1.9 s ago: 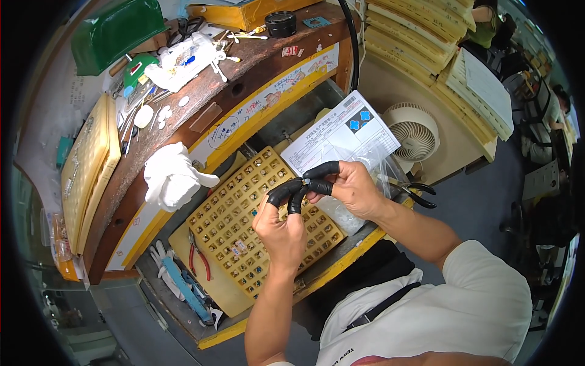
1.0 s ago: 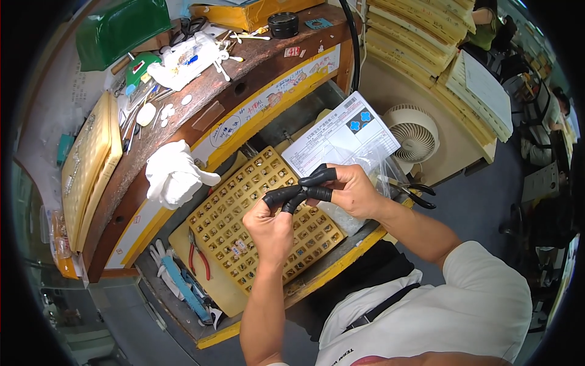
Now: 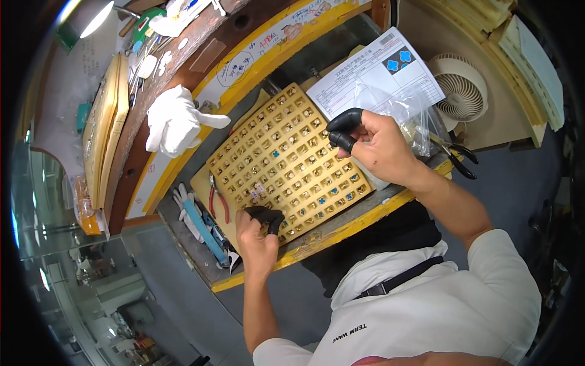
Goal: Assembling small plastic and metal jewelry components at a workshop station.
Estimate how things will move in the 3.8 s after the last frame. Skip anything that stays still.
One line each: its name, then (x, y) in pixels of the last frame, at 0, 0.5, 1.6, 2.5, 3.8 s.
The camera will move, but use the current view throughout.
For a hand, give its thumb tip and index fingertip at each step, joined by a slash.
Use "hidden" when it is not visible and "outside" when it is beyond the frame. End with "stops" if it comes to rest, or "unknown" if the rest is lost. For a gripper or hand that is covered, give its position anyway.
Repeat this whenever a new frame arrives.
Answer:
small clear bag of metal parts: (417, 134) (417, 134) (417, 134) (388, 132) (382, 133)
small gold jewelry piece: hidden hidden hidden (348, 123) (343, 109)
left hand: (271, 227)/(275, 216) (269, 237)/(266, 227) (271, 230)/(264, 227) (341, 130)/(339, 124) (340, 121)/(332, 110)
right hand: (345, 141)/(333, 133) (368, 151)/(356, 136) (415, 147)/(416, 132) (405, 145)/(400, 133) (393, 132)/(379, 120)

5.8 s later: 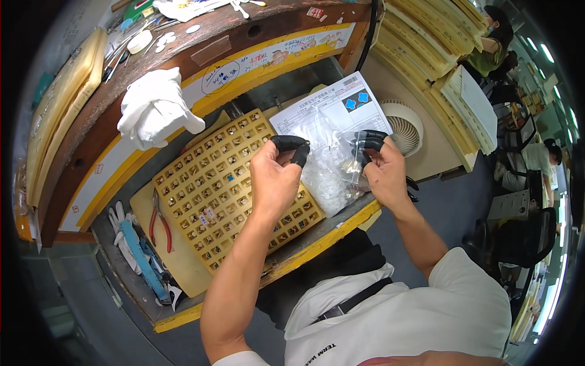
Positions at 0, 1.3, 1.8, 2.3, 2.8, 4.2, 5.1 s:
small gold jewelry piece: (308, 143) (278, 144) (278, 141) (279, 139) (280, 140) (283, 152) (282, 143)
left hand: (303, 155)/(301, 144) (278, 156)/(264, 141) (270, 157)/(265, 141) (271, 157)/(269, 139) (270, 157)/(272, 139) (262, 166)/(275, 153) (277, 159)/(281, 145)
right hand: (365, 160)/(357, 145) (299, 141)/(291, 128) (300, 140)/(292, 131) (297, 148)/(285, 137) (297, 147)/(291, 138) (299, 161)/(297, 150) (297, 154)/(291, 144)

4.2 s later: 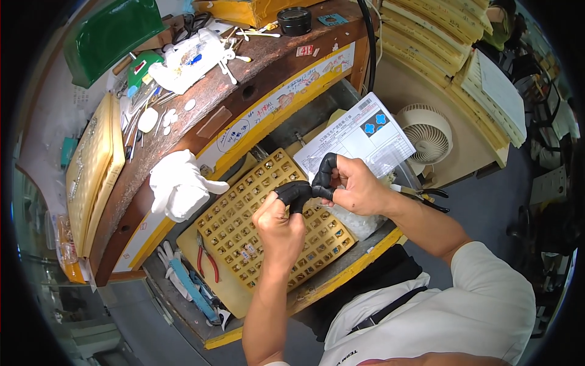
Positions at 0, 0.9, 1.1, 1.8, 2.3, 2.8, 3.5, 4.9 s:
small gold jewelry piece: (310, 188) (307, 182) (316, 176) (308, 181) (310, 180) (310, 181) (313, 187) (315, 187)
left hand: (293, 203)/(303, 191) (304, 199)/(304, 188) (308, 208)/(308, 188) (300, 203)/(298, 186) (301, 197)/(304, 186) (300, 198)/(303, 186) (305, 198)/(303, 189) (307, 202)/(301, 188)
right hand: (326, 194)/(323, 185) (323, 190)/(316, 181) (339, 182)/(324, 175) (327, 179)/(317, 177) (324, 183)/(317, 181) (323, 183)/(316, 174) (325, 193)/(318, 188) (330, 187)/(323, 182)

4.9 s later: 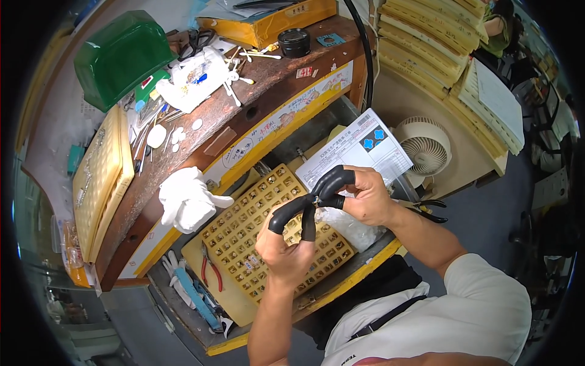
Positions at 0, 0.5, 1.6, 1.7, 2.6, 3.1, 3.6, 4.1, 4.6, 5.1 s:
black-handled pliers: (420, 207) (420, 207) (420, 207) (420, 207) (420, 207) (420, 207) (427, 210) (432, 197) (349, 248) (343, 248)
small gold jewelry piece: (315, 200) (312, 201) (309, 196) (312, 197) (322, 191) (321, 197) (311, 191) (312, 192) (319, 208) (316, 216)
left hand: (308, 214)/(302, 202) (307, 212)/(293, 202) (305, 207)/(290, 204) (307, 208)/(294, 204) (311, 213)/(313, 197) (314, 210)/(309, 196) (307, 201)/(302, 187) (306, 199)/(305, 190) (313, 214)/(309, 203) (307, 223)/(306, 210)
right hand: (330, 201)/(322, 196) (332, 204)/(320, 200) (325, 200)/(315, 193) (326, 199)/(318, 193) (334, 192)/(325, 183) (330, 200)/(327, 195) (428, 222)/(429, 207) (433, 207)/(433, 204) (363, 244)/(344, 258) (361, 242)/(339, 261)

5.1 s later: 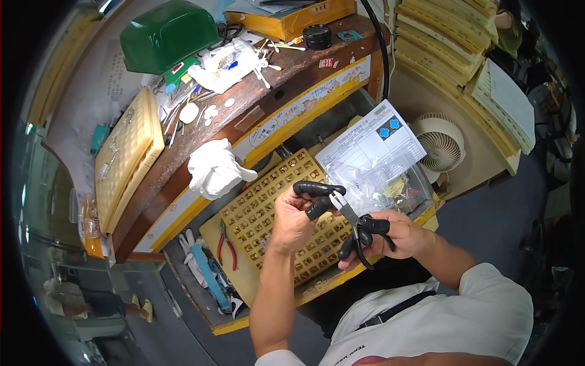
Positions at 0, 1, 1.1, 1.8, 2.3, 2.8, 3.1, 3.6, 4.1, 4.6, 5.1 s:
black-handled pliers: (356, 224) (366, 233) (378, 225) (424, 185) (427, 190) (432, 196) (435, 200) stops
small clear bag of metal parts: (394, 188) (394, 188) (394, 188) (394, 188) (394, 188) (394, 188) (394, 188) (394, 188) (390, 189) (386, 187) (382, 195)
small gold jewelry piece: (333, 195) (345, 192) (333, 190) (283, 269) hidden hidden hidden hidden hidden hidden hidden
left hand: (324, 201)/(323, 190) (336, 200)/(336, 185) (322, 204)/(323, 187) (274, 285)/(274, 274) (267, 290)/(260, 286) (266, 283)/(258, 281) (311, 242)/(307, 225) (351, 229)/(346, 222) (346, 232)/(343, 221) (349, 226)/(344, 219) (356, 217)/(354, 211)
right hand: (373, 222)/(352, 241) (384, 216)/(362, 239) (396, 216)/(379, 232) (429, 191)/(427, 189) (435, 205)/(438, 198) (411, 204)/(410, 193) (395, 194)/(387, 182) (393, 195)/(374, 172) (405, 197)/(389, 185) (394, 185)/(385, 180) (382, 186)/(390, 194)

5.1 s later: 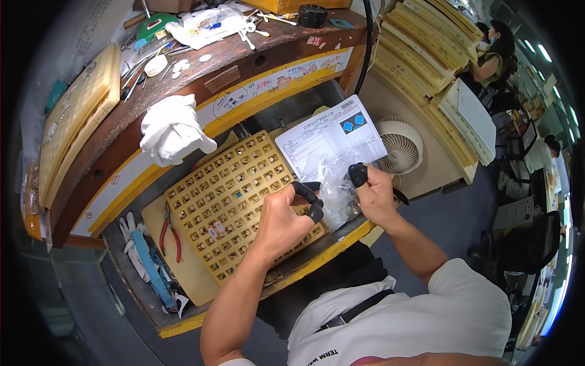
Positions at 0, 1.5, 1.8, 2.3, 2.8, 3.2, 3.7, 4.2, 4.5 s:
small clear bag of metal parts: (346, 186) (358, 185) (359, 181) (360, 175) stops
small gold jewelry piece: (319, 201) (305, 185) (301, 180) (275, 170) (283, 176) (282, 173) (285, 174) (286, 178) (287, 180)
left hand: (315, 207)/(314, 201) (305, 192)/(297, 184) (300, 189)/(295, 179) (273, 182)/(267, 172) (281, 190)/(276, 173) (278, 186)/(278, 172) (279, 191)/(281, 176) (277, 193)/(279, 181) (279, 194)/(282, 185)
right hand: (345, 178)/(352, 186) (371, 177)/(367, 163) (345, 183)/(346, 169) (292, 175)/(283, 163) (293, 176)/(289, 166) (292, 169)/(291, 159) (293, 173)/(291, 163) (294, 175)/(291, 167) (297, 178)/(291, 170)

